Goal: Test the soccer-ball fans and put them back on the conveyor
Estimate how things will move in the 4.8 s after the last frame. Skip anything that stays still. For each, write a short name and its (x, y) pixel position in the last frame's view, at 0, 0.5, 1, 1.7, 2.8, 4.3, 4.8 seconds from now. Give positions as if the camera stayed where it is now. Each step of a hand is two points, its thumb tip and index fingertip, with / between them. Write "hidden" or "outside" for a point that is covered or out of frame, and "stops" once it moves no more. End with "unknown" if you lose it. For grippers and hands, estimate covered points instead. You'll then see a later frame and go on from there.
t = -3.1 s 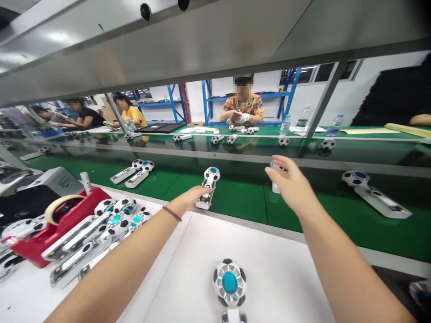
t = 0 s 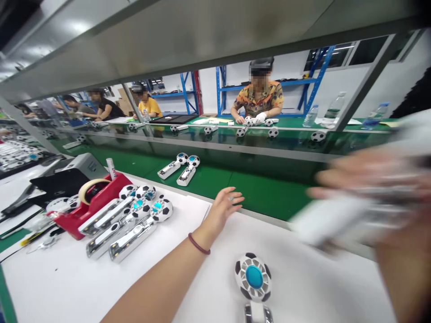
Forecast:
soccer-ball handheld fan: hidden hidden (324, 176) outside stops
soccer-ball handheld fan: (189, 170) (189, 170) (204, 172) (284, 206) (283, 208) (277, 203) hidden
soccer-ball handheld fan: (172, 165) (172, 165) (172, 165) (172, 165) (172, 165) (172, 165) (233, 174)
left hand: (235, 197)/(235, 190) (215, 182)/(219, 178) (206, 173)/(204, 175) (273, 220)/(261, 202) (273, 223)/(262, 203) (267, 222)/(261, 196) (236, 180)/(237, 176)

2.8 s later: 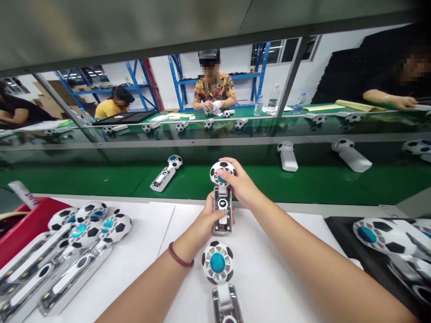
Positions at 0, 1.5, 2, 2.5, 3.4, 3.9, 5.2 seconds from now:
soccer-ball handheld fan: (222, 197) (223, 193) hidden hidden (343, 170) stops
soccer-ball handheld fan: (166, 173) (166, 173) (192, 172) (207, 175) (224, 196) (226, 197) (229, 200)
left hand: (229, 210)/(222, 193) (225, 210)/(220, 187) (197, 177)/(198, 172) (217, 177)/(212, 181) (229, 207)/(223, 194) (233, 206)/(225, 193) (233, 209)/(226, 193)
right hand: (217, 170)/(220, 162) (213, 186)/(212, 186) unknown

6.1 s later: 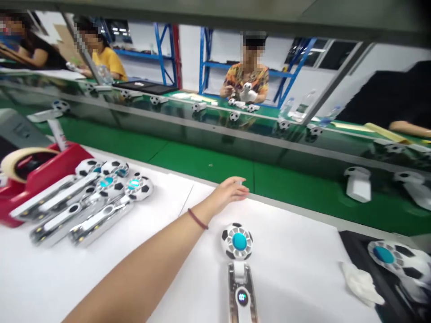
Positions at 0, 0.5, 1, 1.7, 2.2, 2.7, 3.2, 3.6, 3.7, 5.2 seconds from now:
soccer-ball handheld fan: hidden hidden (275, 155) (285, 189) (285, 189) (285, 189) (285, 189) (285, 189) (285, 189) hidden
soccer-ball handheld fan: (240, 274) (240, 274) (240, 274) (244, 284) (245, 287) (247, 285) (244, 286) (241, 287) (241, 287) (232, 281)

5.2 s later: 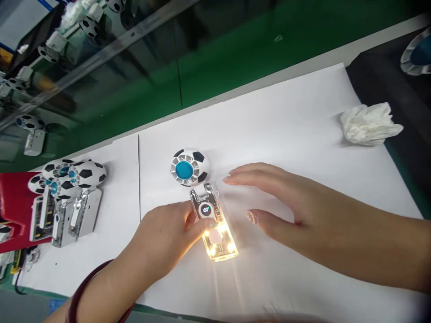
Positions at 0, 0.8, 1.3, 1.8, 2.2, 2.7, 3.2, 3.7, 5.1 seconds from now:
left hand: (213, 215)/(188, 232) (210, 210)/(187, 234) (216, 224)/(196, 243) (217, 219)/(195, 248) (217, 219)/(195, 250) (215, 223)/(193, 255) (215, 217)/(197, 260) (213, 217)/(196, 263) (217, 229)/(203, 271)
right hand: (252, 210)/(225, 183) (251, 212)/(225, 188) (251, 215)/(226, 190) (252, 216)/(226, 192) stops

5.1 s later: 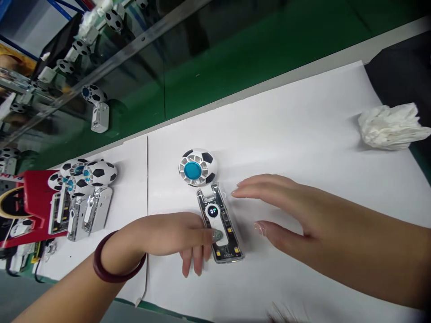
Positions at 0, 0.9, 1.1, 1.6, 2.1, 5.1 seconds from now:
left hand: (222, 232)/(208, 273) (221, 232)/(205, 274) (222, 230)/(208, 272) (222, 228)/(208, 270) (222, 231)/(206, 272) (171, 86)/(164, 84)

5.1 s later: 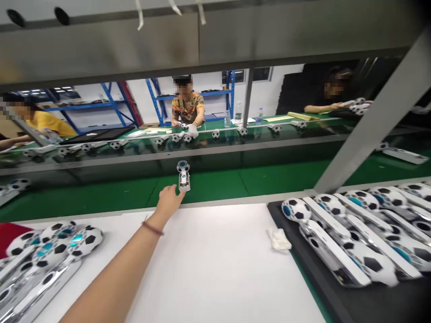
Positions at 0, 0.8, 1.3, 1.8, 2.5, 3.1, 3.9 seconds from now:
soccer-ball handheld fan: (184, 176) (190, 234) (193, 239) (191, 242) (192, 242) stops
left hand: (183, 192)/(179, 187) (203, 260)/(193, 241) (199, 255)/(197, 246) (197, 252)/(201, 248) (198, 255)/(202, 247) (199, 259)/(203, 250) (200, 260)/(204, 248)

